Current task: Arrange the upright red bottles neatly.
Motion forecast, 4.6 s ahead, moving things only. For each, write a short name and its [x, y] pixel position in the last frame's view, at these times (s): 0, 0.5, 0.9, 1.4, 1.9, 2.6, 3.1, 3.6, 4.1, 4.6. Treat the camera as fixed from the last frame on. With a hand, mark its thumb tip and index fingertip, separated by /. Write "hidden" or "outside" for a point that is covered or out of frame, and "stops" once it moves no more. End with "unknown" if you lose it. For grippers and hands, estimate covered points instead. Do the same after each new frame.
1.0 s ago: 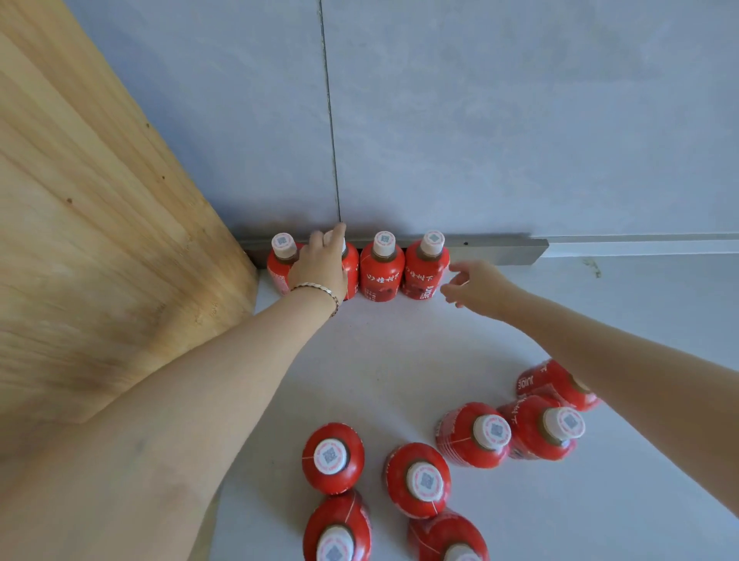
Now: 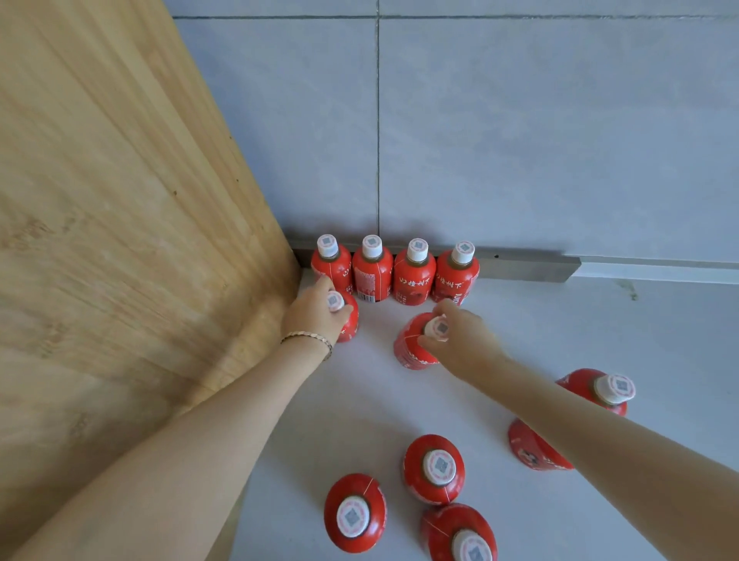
red bottle with white cap: [339, 316] [329, 307] [326, 304] stops
red bottle with white cap: [420, 341] [369, 304] [367, 305] [376, 307] [374, 305] [366, 301] stops
red bottle with white cap: [595, 393] [595, 393] [595, 393] [584, 395] [423, 315] [423, 314] [420, 310] [421, 312] [413, 305] [413, 305]
red bottle with white cap: [536, 445] [536, 445] [536, 445] [536, 445] [536, 445] [550, 438] [458, 313] stops
red bottle with white cap: [354, 512] [354, 512] [354, 512] [354, 512] [354, 512] [354, 512] [354, 512] [354, 512] [360, 510] [367, 486]
left hand: [350, 305]/[335, 300] [338, 292]/[322, 279] [330, 293]/[313, 269] [376, 298]/[360, 283] [373, 297]/[357, 279] [436, 314]/[417, 272] [423, 312]/[418, 277] [406, 312]/[422, 267] [375, 512]/[344, 507] [375, 447]/[362, 450]
right hand: [419, 334]/[430, 316] [359, 309]/[380, 281] [379, 333]/[391, 301] [581, 377]/[607, 373] [419, 294]/[431, 287] [553, 437]/[553, 405] [456, 296]/[464, 283] [455, 349]/[464, 329] [418, 478]/[427, 434] [424, 455]/[433, 419]

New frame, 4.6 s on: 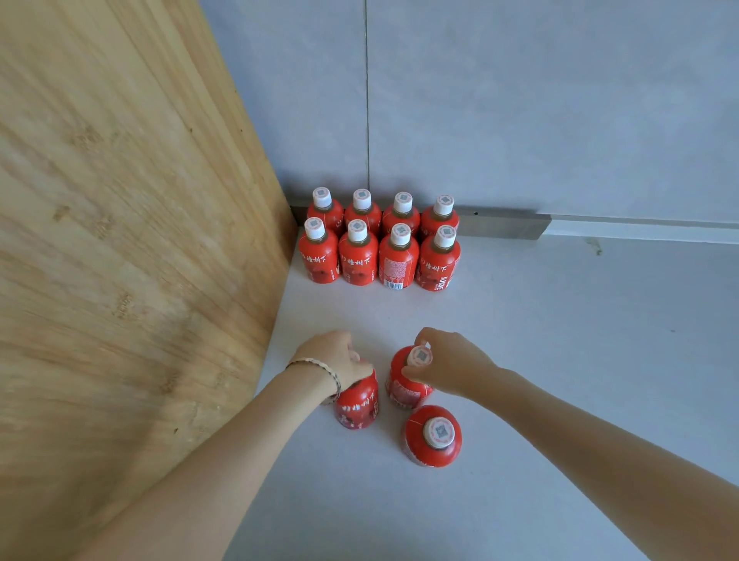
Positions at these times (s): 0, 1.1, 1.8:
red bottle with white cap: [356, 396] [336, 283] [328, 271]
red bottle with white cap: [410, 376] [376, 286] [380, 287]
left hand: [362, 357]/[351, 360] [347, 275]/[329, 258] [381, 286]/[374, 252]
right hand: [403, 365]/[413, 341] [381, 290]/[388, 264] [432, 405]/[431, 384]

